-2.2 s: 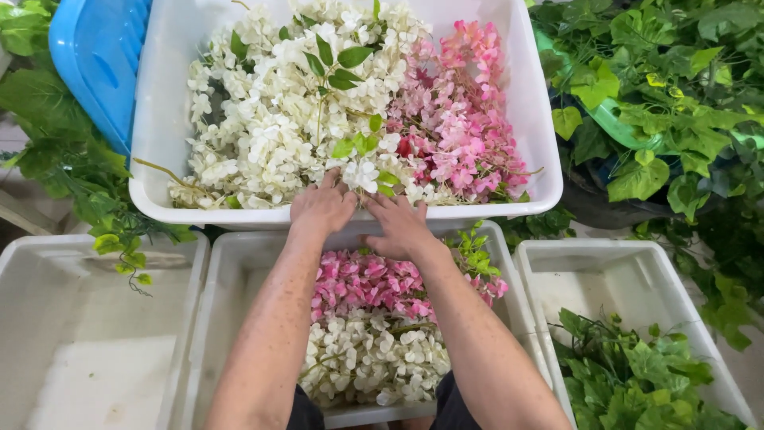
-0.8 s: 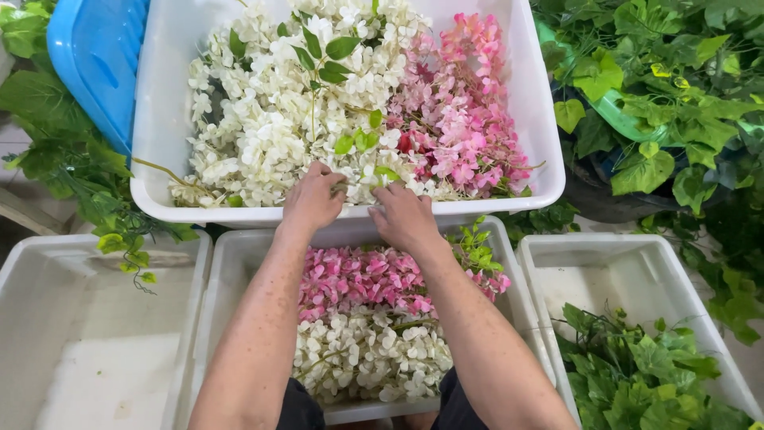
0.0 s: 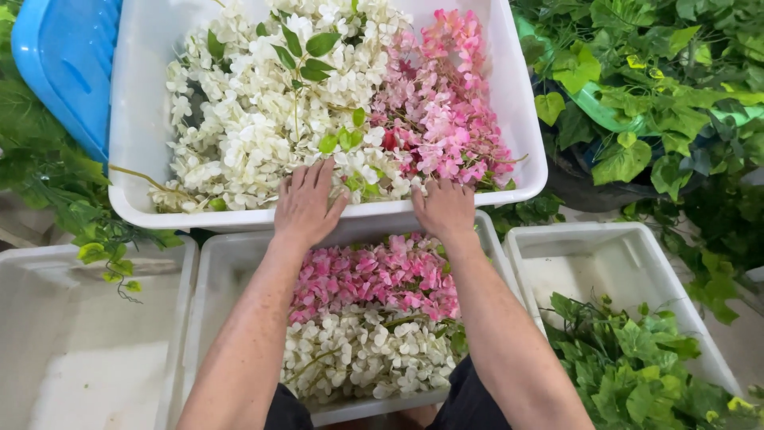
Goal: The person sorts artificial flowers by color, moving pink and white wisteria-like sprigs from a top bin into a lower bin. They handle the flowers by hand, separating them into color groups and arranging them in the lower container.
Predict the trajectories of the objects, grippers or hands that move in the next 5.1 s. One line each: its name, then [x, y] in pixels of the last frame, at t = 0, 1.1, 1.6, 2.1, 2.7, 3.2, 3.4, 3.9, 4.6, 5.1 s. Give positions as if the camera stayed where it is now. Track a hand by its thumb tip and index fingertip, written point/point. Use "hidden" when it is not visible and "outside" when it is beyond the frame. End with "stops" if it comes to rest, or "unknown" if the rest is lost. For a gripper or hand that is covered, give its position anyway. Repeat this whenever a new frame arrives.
pink wisteria sprig: hidden [451, 136] [463, 144] [456, 146] [440, 148] [422, 163] [410, 168] [406, 176] [444, 191] [429, 177]
left hand: [341, 193]/[330, 163] [353, 206]/[335, 161] [358, 199]/[349, 167] [409, 219]/[401, 209] [444, 277]/[440, 265] [408, 222]/[399, 233] [394, 207]/[391, 222] [390, 230]/[392, 223] [413, 270]/[413, 282] [381, 225]/[366, 243]
right hand: [417, 189]/[430, 193] [462, 190]/[463, 186] [445, 230]/[448, 234] [429, 282]/[421, 285] [421, 189]/[416, 177] [409, 225]/[412, 212] [385, 258]/[391, 247] [378, 279]/[377, 274] [450, 175]/[439, 187] [480, 182]/[459, 173]

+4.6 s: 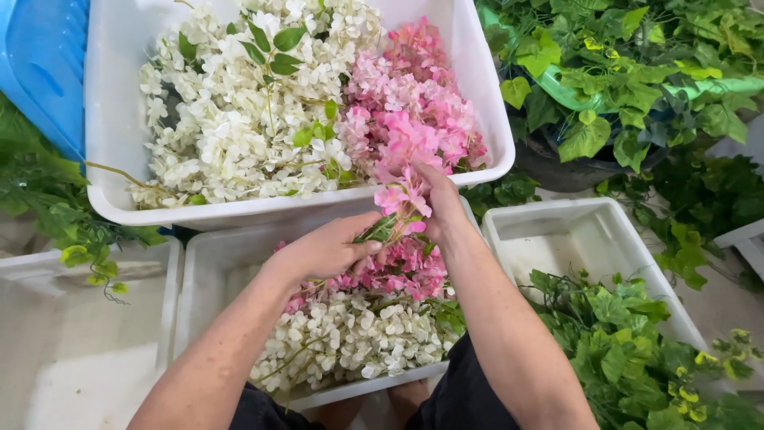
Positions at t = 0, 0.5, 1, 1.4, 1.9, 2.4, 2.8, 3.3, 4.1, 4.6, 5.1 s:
pink wisteria sprig: [406, 167] [392, 156] [419, 179] [400, 181] [366, 180] [336, 159] [345, 133] [396, 136] [321, 91] [314, 104] [350, 145]
left hand: [381, 243]/[383, 254] [348, 202]/[335, 221] [382, 244]/[354, 254] [360, 218]/[346, 200] [352, 209]/[336, 153] [336, 195]/[321, 157] [306, 176]/[293, 154] [313, 194]/[305, 157] [301, 160]/[234, 98] [308, 164]/[262, 114] [314, 189]/[291, 151]
right hand: [412, 153]/[404, 166] [441, 158]/[422, 152] [409, 164]/[410, 136] [376, 195]/[378, 166] [346, 232]/[359, 205] [355, 231]/[357, 219] [394, 219]/[379, 203] [428, 186]/[423, 171] [350, 230]/[356, 186] [347, 292]/[340, 270] [350, 269]/[358, 262]

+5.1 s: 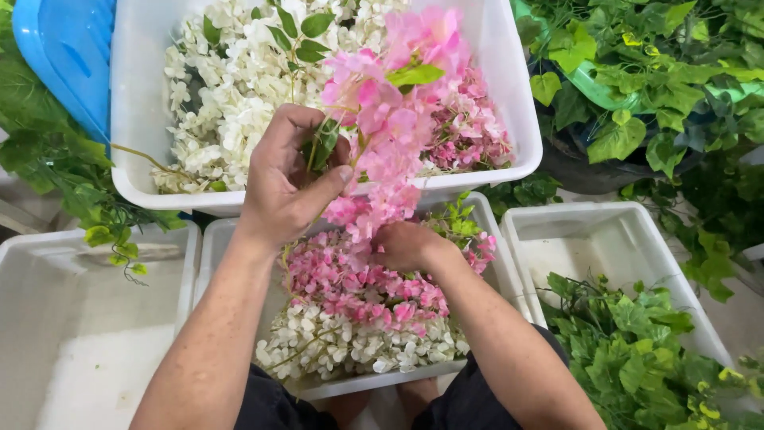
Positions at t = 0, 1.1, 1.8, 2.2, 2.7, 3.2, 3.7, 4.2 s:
pink wisteria sprig: [388, 131] [414, 161] [420, 129] [424, 161] [434, 166] [440, 184] [432, 221] [412, 234]
left hand: [351, 175]/[331, 135] [366, 197]/[362, 165] [356, 194]/[339, 151] [359, 220]/[345, 163] [352, 212]/[339, 171] [344, 211]/[330, 180] [352, 232]/[343, 201] [364, 228]/[350, 207]
right hand: [373, 257]/[380, 251] [377, 280]/[373, 257] [404, 201]/[416, 182] [431, 189]/[441, 174] [474, 167]/[508, 128] [485, 182]/[487, 179] [505, 161]/[517, 164] [429, 202]/[445, 182]

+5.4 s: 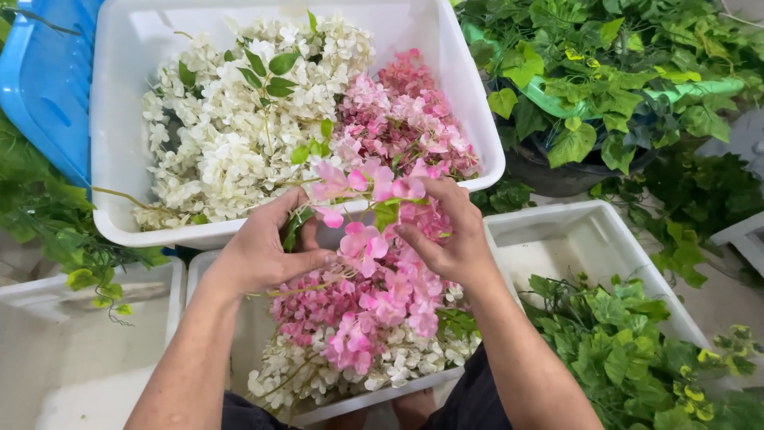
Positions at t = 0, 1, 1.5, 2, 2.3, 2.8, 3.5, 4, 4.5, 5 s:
pink wisteria sprig: [376, 251] [382, 243] [388, 250] [370, 241] [371, 242] [370, 219] [381, 227] [376, 223] [375, 224] [382, 219]
left hand: [332, 255]/[314, 233] [326, 256]/[300, 232] [311, 253]/[302, 218] [317, 226]/[287, 206] [318, 215]/[282, 202] [295, 197]/[258, 192] [317, 265]/[313, 189] [319, 209]/[331, 209] [315, 203]/[330, 206] [308, 199]/[321, 187]
right hand: [395, 224]/[409, 185] [439, 189]/[460, 166] [426, 199]/[431, 183] [405, 227]/[403, 206] [421, 219]/[414, 213] [457, 183]/[488, 172] [437, 211]/[423, 181] [406, 216]/[400, 194] [404, 237]/[394, 206] [397, 237]/[387, 204]

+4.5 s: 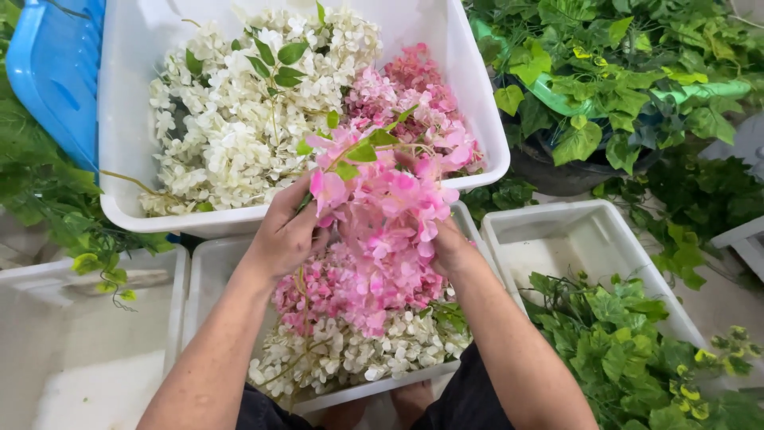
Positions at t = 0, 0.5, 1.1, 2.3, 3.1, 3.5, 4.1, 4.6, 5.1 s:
pink wisteria sprig: [384, 215] [390, 210] [389, 200] [415, 197] [439, 210] [377, 161] [376, 175] [364, 182] [383, 251]
left hand: [326, 191]/[341, 195] [318, 188]/[331, 176] [338, 179]/[343, 191] [362, 222]/[382, 183] [382, 266]/[387, 232] [352, 217]/[340, 201] [332, 234]/[334, 216] [325, 234]/[325, 221] [358, 288]/[363, 281]
right hand: [412, 229]/[402, 198] [406, 228]/[396, 195] [399, 203]/[386, 199] [388, 195]/[392, 191] [478, 156]/[468, 171] [383, 285]/[380, 265] [371, 288]/[363, 266] [355, 245]/[352, 230] [425, 192]/[394, 177]

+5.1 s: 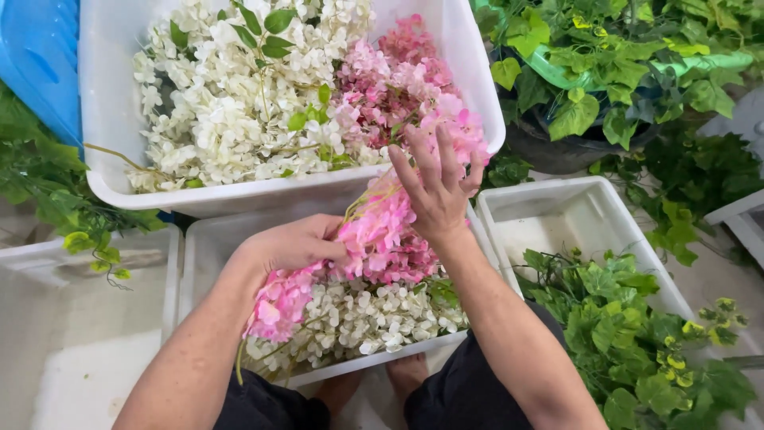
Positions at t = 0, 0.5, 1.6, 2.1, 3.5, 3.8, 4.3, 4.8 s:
pink wisteria sprig: [376, 221] [385, 225] [360, 227] [352, 230] [363, 250] stops
left hand: [351, 260]/[357, 254] [313, 250]/[316, 219] [351, 253]/[336, 215] [343, 253]/[331, 220] [351, 228]/[338, 200] [365, 203]/[353, 160] [347, 186]/[325, 149] [336, 205]/[334, 169]
right hand: [421, 163]/[388, 145] [432, 210]/[421, 192] [388, 238]/[395, 195] [381, 245]/[383, 206] [380, 219]/[385, 170] [386, 200]/[390, 145] [389, 191]/[389, 151] [337, 196]/[323, 157]

